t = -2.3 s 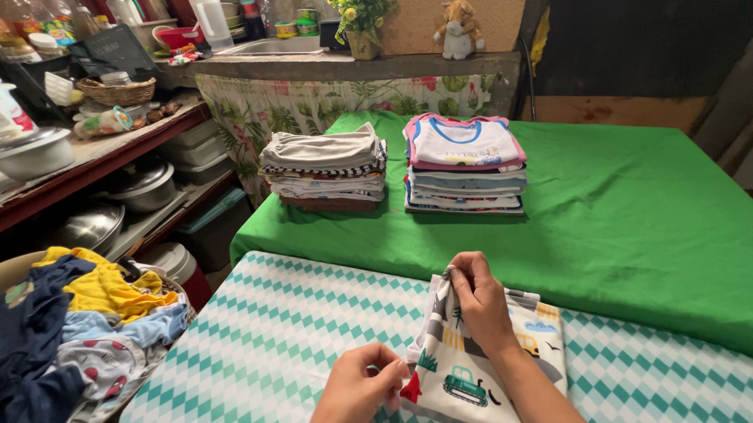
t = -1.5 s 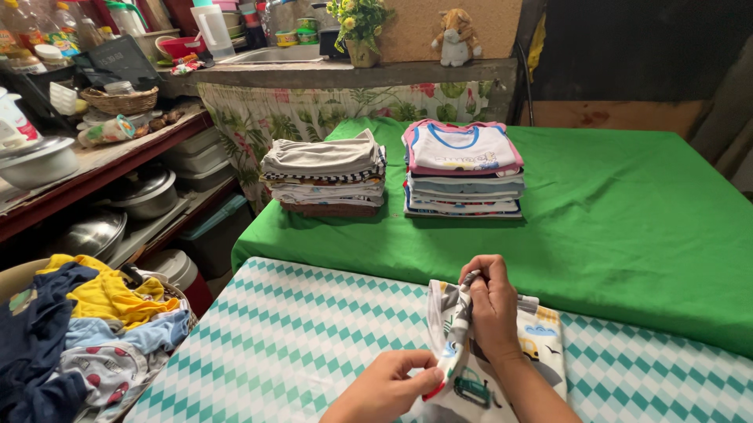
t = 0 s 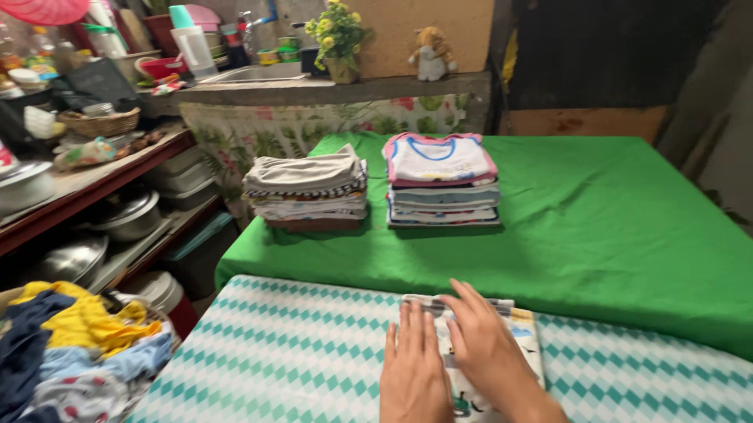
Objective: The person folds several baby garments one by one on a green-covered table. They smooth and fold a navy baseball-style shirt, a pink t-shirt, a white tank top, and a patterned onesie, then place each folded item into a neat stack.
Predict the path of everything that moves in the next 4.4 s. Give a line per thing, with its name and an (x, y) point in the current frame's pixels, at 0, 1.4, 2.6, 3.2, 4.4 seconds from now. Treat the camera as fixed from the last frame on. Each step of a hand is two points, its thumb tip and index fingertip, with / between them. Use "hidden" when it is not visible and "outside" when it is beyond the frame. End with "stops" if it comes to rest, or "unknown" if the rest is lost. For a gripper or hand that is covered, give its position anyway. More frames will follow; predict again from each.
white car-print baby garment: (468, 352) (471, 297) (438, 139) (438, 140) (419, 156)
left hand: (439, 360)/(418, 316) (398, 262)/(389, 247) (406, 150)/(392, 156) (399, 158)/(387, 161) (408, 148)/(401, 142)
right hand: (450, 329)/(448, 302) (556, 271)/(545, 264) (479, 147)/(476, 140) (479, 156)/(478, 147) (460, 140)/(453, 135)

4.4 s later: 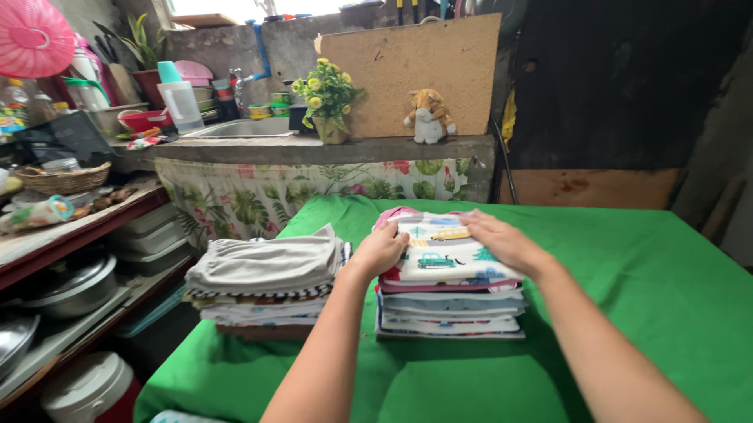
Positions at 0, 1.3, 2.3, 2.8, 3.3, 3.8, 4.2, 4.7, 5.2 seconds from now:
left hand: (404, 236)/(396, 225) outside outside outside outside outside outside outside outside
right hand: (471, 229)/(461, 219) outside outside outside outside outside outside/(336, 412) (510, 398)/(499, 363) outside

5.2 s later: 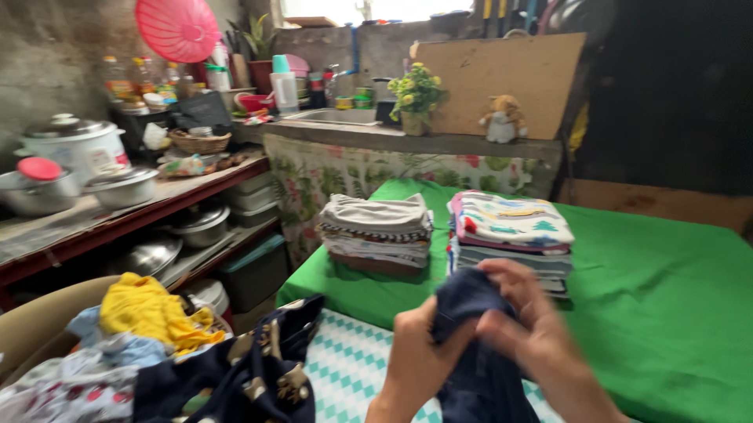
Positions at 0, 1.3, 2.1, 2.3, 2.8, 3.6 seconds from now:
plain navy polo shirt: (480, 352) (531, 397) (525, 394) (529, 398) (551, 299) (497, 409)
left hand: (484, 320)/(472, 296) (428, 325)/(411, 325) (466, 390)/(442, 380) (455, 354)/(463, 357) (455, 237)/(439, 224) (427, 311)/(404, 305)
right hand: (486, 331)/(481, 287) (658, 392)/(661, 404) outside (691, 413)/(664, 403) (718, 294)/(704, 285) (580, 384)/(589, 395)

